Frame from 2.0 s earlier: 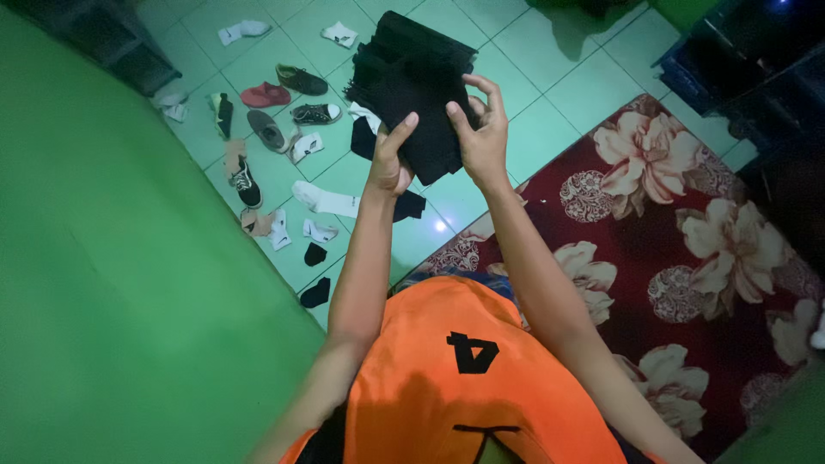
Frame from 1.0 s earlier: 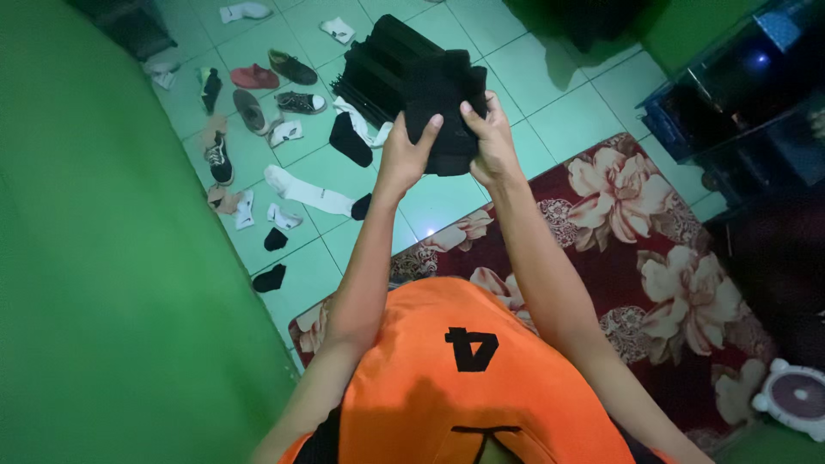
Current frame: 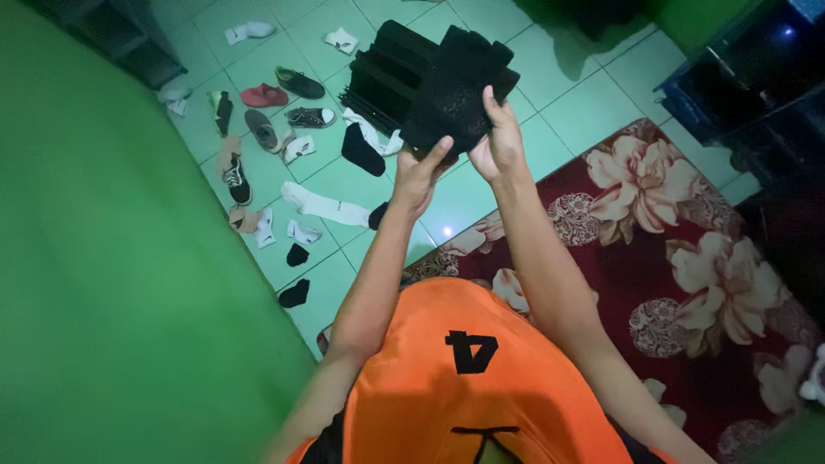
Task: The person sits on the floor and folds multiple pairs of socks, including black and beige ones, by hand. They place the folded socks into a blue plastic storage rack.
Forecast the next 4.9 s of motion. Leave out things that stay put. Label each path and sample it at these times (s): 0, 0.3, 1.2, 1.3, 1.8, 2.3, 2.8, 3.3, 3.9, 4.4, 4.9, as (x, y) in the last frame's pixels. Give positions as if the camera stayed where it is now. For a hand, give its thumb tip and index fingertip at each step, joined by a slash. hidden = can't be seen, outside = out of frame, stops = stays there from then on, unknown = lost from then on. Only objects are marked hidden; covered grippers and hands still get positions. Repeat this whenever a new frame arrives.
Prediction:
folded black sock bundle: (458, 94) (453, 94) (456, 110) (457, 112) (452, 117) (452, 121) (452, 128) (453, 130) (447, 115) (461, 99) (462, 98)
left hand: (448, 141)/(436, 120) (444, 141)/(424, 119) (435, 122)/(426, 123) (440, 120)/(433, 124) (444, 109)/(443, 91) (440, 110)/(440, 97) (437, 97)/(438, 87) (431, 99)/(437, 103) (409, 89)/(417, 83) (445, 104)/(436, 83) (450, 99)/(440, 93)
right hand: (491, 86)/(474, 72) (494, 81)/(482, 72) (491, 83)/(478, 72) (494, 82)/(485, 73) (474, 113)/(473, 83) (475, 107)/(467, 91) (484, 94)/(477, 84) (479, 95)/(478, 88) (492, 92)/(488, 77) (489, 90)/(485, 85) (479, 106)/(464, 95)

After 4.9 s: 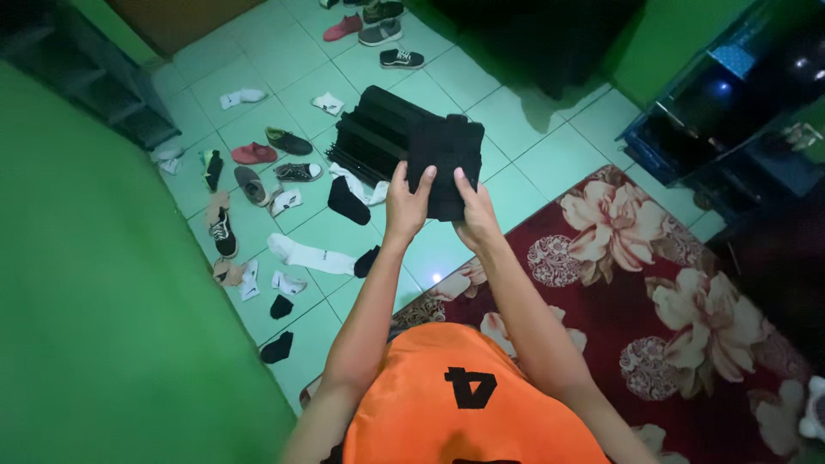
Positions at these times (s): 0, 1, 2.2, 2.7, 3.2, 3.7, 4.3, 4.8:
folded black sock bundle: (445, 165) (402, 181) (683, 148) outside outside outside outside outside
left hand: (433, 167)/(425, 162) (416, 217)/(396, 198) (578, 187)/(578, 184) (714, 186)/(706, 195) outside outside outside outside
right hand: (460, 171)/(447, 162) (424, 182)/(422, 165) (661, 153)/(642, 140) outside/(785, 173) outside outside outside outside

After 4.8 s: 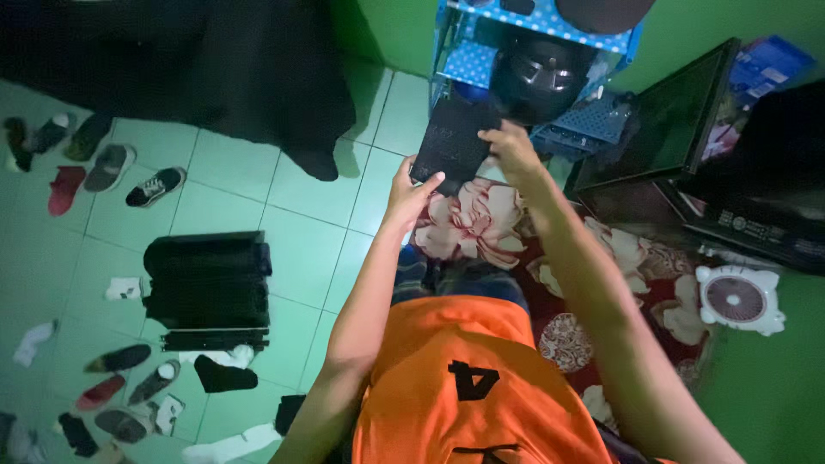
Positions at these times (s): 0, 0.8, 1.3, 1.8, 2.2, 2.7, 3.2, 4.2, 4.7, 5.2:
folded black sock bundle: (455, 142) (434, 76) (429, 52) (435, 36) (427, 35) (424, 65) (424, 65) (424, 65) (424, 65) hidden
left hand: (444, 173)/(430, 155) (433, 120)/(420, 115) (434, 89)/(420, 90) (424, 87)/(413, 87) (426, 90)/(404, 86) (414, 122)/(404, 105) (379, 181)/(365, 156) outside outside outside
right hand: (484, 135)/(480, 126) (464, 50)/(468, 49) (457, 10)/(459, 8) (423, 80)/(444, 67) (421, 90)/(443, 70) (425, 122)/(440, 102) (400, 181)/(407, 153) outside/(206, 444) outside outside

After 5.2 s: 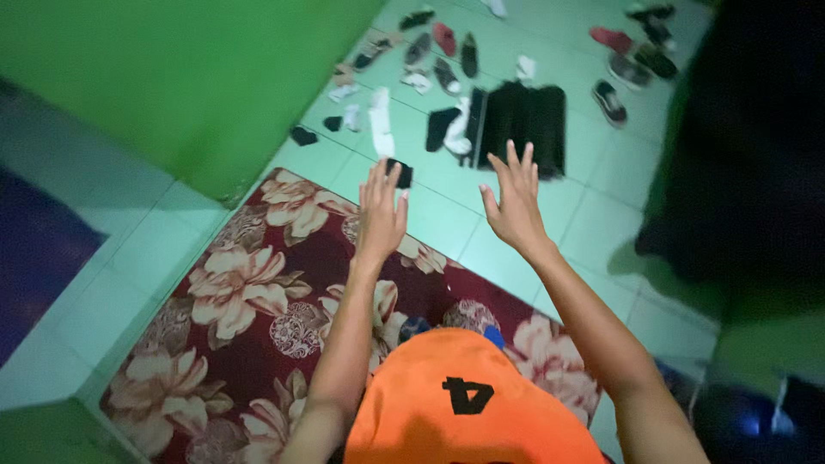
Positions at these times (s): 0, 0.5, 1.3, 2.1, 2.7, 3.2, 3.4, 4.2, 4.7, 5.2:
left hand: (404, 194)/(395, 163) (376, 192)/(356, 159) (356, 180)/(334, 148) (297, 149)/(282, 112) (287, 137)/(273, 101) (257, 138)/(254, 99) (252, 140)/(253, 103) (268, 133)/(275, 99) (272, 125)/(284, 93) (280, 112)/(296, 83)
right hand: (483, 189)/(490, 159) (469, 160)/(472, 126) (414, 165)/(414, 132) (344, 137)/(349, 111) (335, 132)/(342, 104) (358, 152)/(379, 130) (350, 167)/(372, 149) (311, 155)/(336, 140) (311, 154)/(339, 144) (312, 138)/(341, 131)

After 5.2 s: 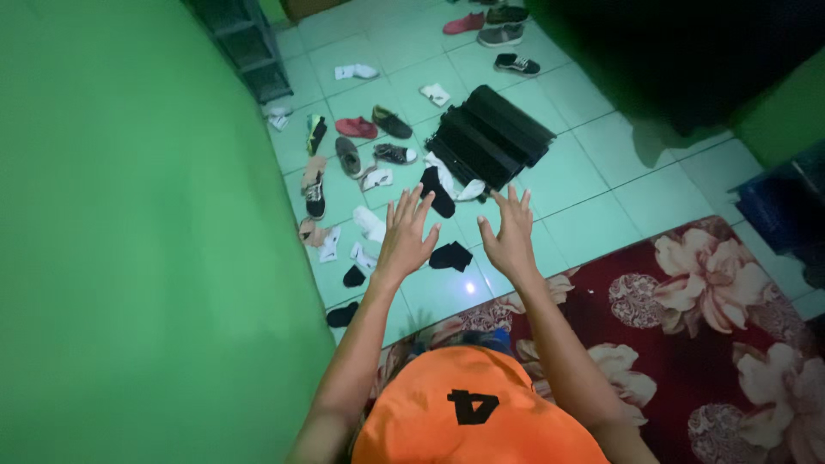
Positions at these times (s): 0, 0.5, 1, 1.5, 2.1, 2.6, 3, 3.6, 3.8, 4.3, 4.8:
black ankle sock: (450, 256) (450, 256) (450, 256) (450, 256) (413, 226) (411, 212) (405, 165) (409, 162) (396, 159) (397, 158) (392, 177)
left hand: (437, 227)/(430, 193) (427, 186)/(418, 154) (393, 156)/(390, 131) (381, 185)/(383, 169) (396, 196)/(399, 183) (400, 193)/(399, 180) (400, 170)/(395, 159) (392, 152)/(387, 158) (384, 142)/(385, 149) (384, 147)/(387, 137) (385, 162)/(386, 160)
right hand: (479, 221)/(494, 194) (462, 184)/(470, 158) (431, 158)/(438, 138) (423, 184)/(431, 171) (421, 225)/(427, 229) (418, 198)/(419, 200) (413, 157)/(410, 151) (422, 147)/(422, 142) (407, 163)/(410, 140) (408, 156)/(411, 143) (416, 156)/(413, 159)

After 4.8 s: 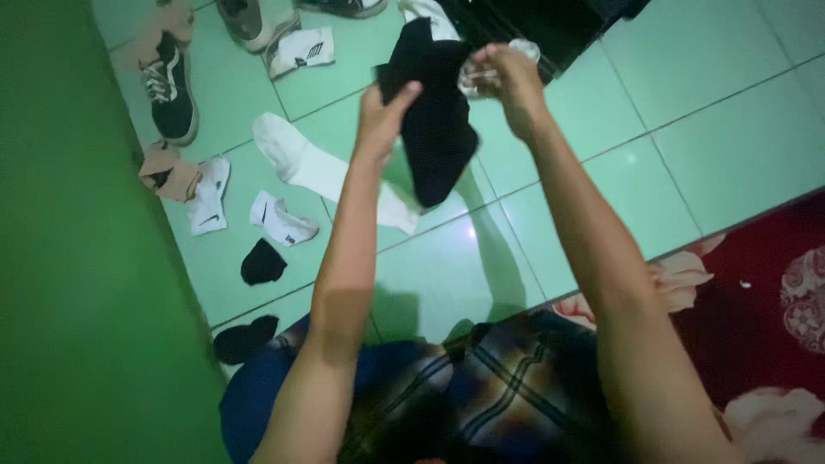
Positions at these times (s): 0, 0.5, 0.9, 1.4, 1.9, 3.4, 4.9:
black ankle sock: (434, 122) (355, 99) (365, 90) (397, 85) (394, 74) (408, 90) (419, 100)
black sock: (415, 36) (435, 92) (454, 148) (463, 185) (515, 97) (433, 111) (441, 85)
left hand: (415, 89)/(410, 78) (335, 96)/(342, 81) (337, 79)/(349, 70) (365, 76)/(375, 65) (367, 65)/(380, 53) (365, 57)/(397, 45) (317, 32)/(337, 15)
right hand: (490, 62)/(477, 69) (452, 161)/(454, 145) (480, 205)/(485, 202) (470, 166)/(486, 167) (517, 94)/(523, 98) (444, 63)/(452, 39) outside

